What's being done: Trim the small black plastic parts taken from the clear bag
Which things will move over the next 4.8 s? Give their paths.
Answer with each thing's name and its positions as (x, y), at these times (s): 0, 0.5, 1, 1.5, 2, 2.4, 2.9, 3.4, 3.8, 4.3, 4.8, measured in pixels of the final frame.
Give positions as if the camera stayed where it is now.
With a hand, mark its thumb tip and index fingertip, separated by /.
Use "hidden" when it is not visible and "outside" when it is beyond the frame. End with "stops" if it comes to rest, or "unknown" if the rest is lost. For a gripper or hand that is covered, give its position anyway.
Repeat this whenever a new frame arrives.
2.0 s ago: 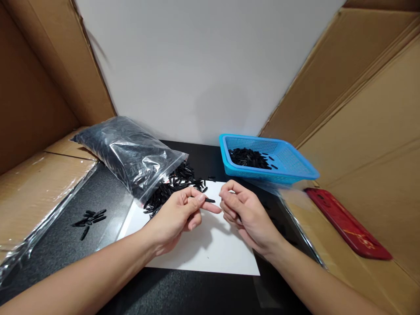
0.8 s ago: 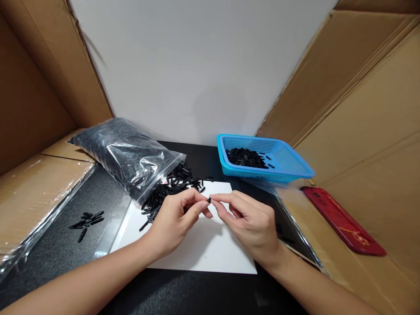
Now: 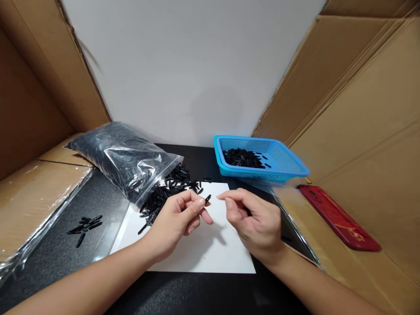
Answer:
small black plastic part: (207, 199) (207, 199) (207, 204) (206, 203) (205, 202) (205, 204) (207, 207) (200, 200) (197, 191) (198, 194) (205, 204)
left hand: (209, 197)/(203, 212) (211, 199)/(203, 211) (211, 202)/(200, 215) (209, 200)/(199, 215) (211, 202)/(202, 214) (215, 204)/(202, 216) (213, 202)/(202, 217) (206, 195)/(194, 210) (198, 192)/(192, 205) (198, 194)/(191, 207) (203, 197)/(196, 212)
right hand: (225, 197)/(218, 202) (213, 205)/(208, 210) (208, 209)/(209, 216) (212, 206)/(210, 210) (213, 206)/(209, 212) (211, 207)/(210, 216) (209, 210)/(212, 217) (208, 216)/(205, 228) (206, 253)/(201, 270) (203, 239)/(198, 252) (210, 205)/(205, 200)

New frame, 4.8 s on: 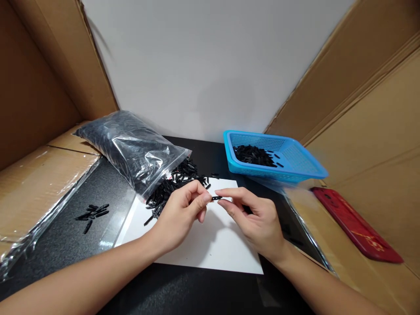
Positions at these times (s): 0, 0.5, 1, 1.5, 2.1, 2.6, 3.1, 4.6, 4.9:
small black plastic part: hidden hidden hidden hidden hidden hidden hidden (216, 190) (206, 191)
left hand: (214, 192)/(205, 207) (207, 184)/(204, 199) (211, 198)/(215, 207) (224, 221)/(221, 214) (214, 200)/(216, 198) (189, 171)/(202, 183) (181, 170)/(203, 180) (225, 197)/(211, 192) (211, 191)/(200, 189)
right hand: (221, 201)/(215, 195) (223, 198)/(217, 197) (217, 201)/(218, 216) (224, 198)/(227, 213) (241, 185)/(221, 202) (231, 190)/(236, 203) (190, 221)/(186, 207) (232, 180)/(215, 179) (219, 191)/(211, 195)

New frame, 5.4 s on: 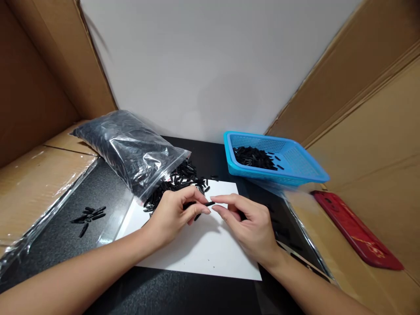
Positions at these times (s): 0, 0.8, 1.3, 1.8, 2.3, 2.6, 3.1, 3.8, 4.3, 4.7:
handful of black plastic parts: (240, 214) (249, 210) (250, 209) (245, 208) (248, 211) (247, 208) (245, 206) (244, 207) stops
left hand: (207, 206)/(205, 211) (210, 199)/(211, 199) (211, 200)/(213, 199) (212, 202)/(208, 197) (208, 194)/(204, 201) (209, 196)/(210, 197) (209, 198)/(210, 200) (208, 209)/(208, 200) (201, 206)/(206, 186) (208, 198)/(198, 182)
right hand: (216, 205)/(211, 202) (221, 201)/(221, 205) (227, 197)/(229, 204) (224, 200)/(218, 200) (222, 202)/(217, 202) (221, 198)/(220, 204) (222, 197)/(226, 210) (226, 192)/(228, 202) (219, 201)/(217, 207) (219, 202)/(220, 211)

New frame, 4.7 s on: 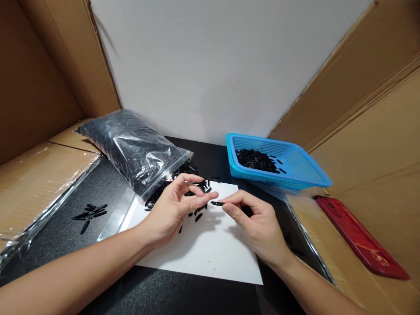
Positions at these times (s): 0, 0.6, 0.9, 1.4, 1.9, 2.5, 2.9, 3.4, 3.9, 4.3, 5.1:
small black plastic part: hidden (207, 205) (211, 206) (214, 208) (219, 201) (214, 206) (221, 200) (221, 203) (220, 200) hidden hidden
left hand: (210, 197)/(201, 182) (211, 200)/(202, 189) (212, 201)/(202, 191) (213, 199)/(203, 196) (223, 275)/(226, 282) (209, 205)/(205, 218) (209, 208)/(204, 213) (205, 213)/(204, 219) (197, 194)/(207, 194) (202, 196)/(205, 190) (206, 190)/(205, 193)
right hand: (222, 202)/(222, 211) (231, 187)/(230, 207) (214, 209)/(213, 206) (217, 209)/(211, 207) (225, 203)/(220, 200) (219, 208)/(215, 208) (224, 197)/(225, 205) (224, 201)/(225, 209) (223, 200)/(224, 205) (235, 195)/(236, 202) (221, 202)/(217, 204)

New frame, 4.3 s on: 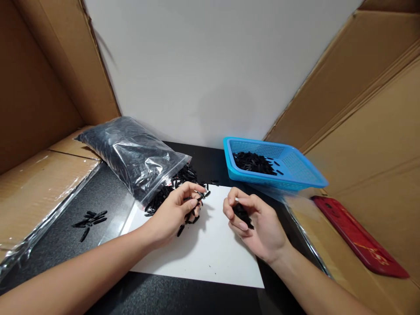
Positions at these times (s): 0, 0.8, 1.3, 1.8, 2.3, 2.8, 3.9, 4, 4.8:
small black plastic part: hidden hidden (204, 206) (211, 209) (212, 207) (217, 205) hidden hidden hidden
left hand: (201, 200)/(204, 194) (205, 194)/(204, 197) (209, 198)/(208, 204) (213, 202)/(204, 208) (209, 200)/(203, 212) (208, 204)/(211, 205) (201, 202)/(201, 199) (192, 211)/(199, 196) (215, 206)/(208, 204)
right hand: (233, 198)/(234, 205) (219, 206)/(216, 208) (220, 204)/(220, 211) (233, 192)/(236, 209) (219, 208)/(215, 208) (223, 203)/(223, 215) (219, 209)/(215, 209) (220, 208)/(216, 209) (226, 199)/(229, 211)

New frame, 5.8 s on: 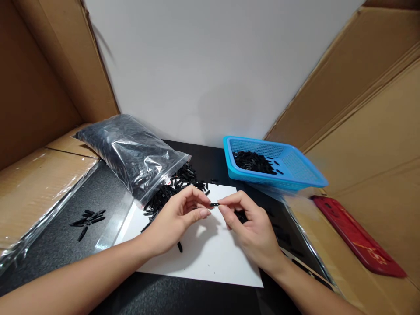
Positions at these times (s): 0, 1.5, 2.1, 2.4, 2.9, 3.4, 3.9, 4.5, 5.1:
handful of black plastic parts: (240, 215) (241, 207) (242, 205) hidden hidden hidden hidden hidden hidden
handful of black plastic parts: hidden hidden hidden hidden (170, 204) (164, 196) (187, 217) (190, 208) (189, 205)
left hand: (211, 211)/(209, 205) (202, 219)/(198, 206) (190, 199)/(193, 205) (180, 173)/(179, 181) (193, 181)/(184, 195) (171, 184)/(171, 181) (206, 200)/(208, 204) (215, 206)/(208, 214) (211, 202)/(203, 214)
right hand: (220, 205)/(218, 209) (220, 199)/(226, 213) (222, 191)/(224, 205) (250, 142)/(251, 150) (199, 179)/(196, 176) (210, 204)/(212, 207) (215, 207)/(217, 206) (218, 213)/(218, 214) (224, 209)/(224, 215)

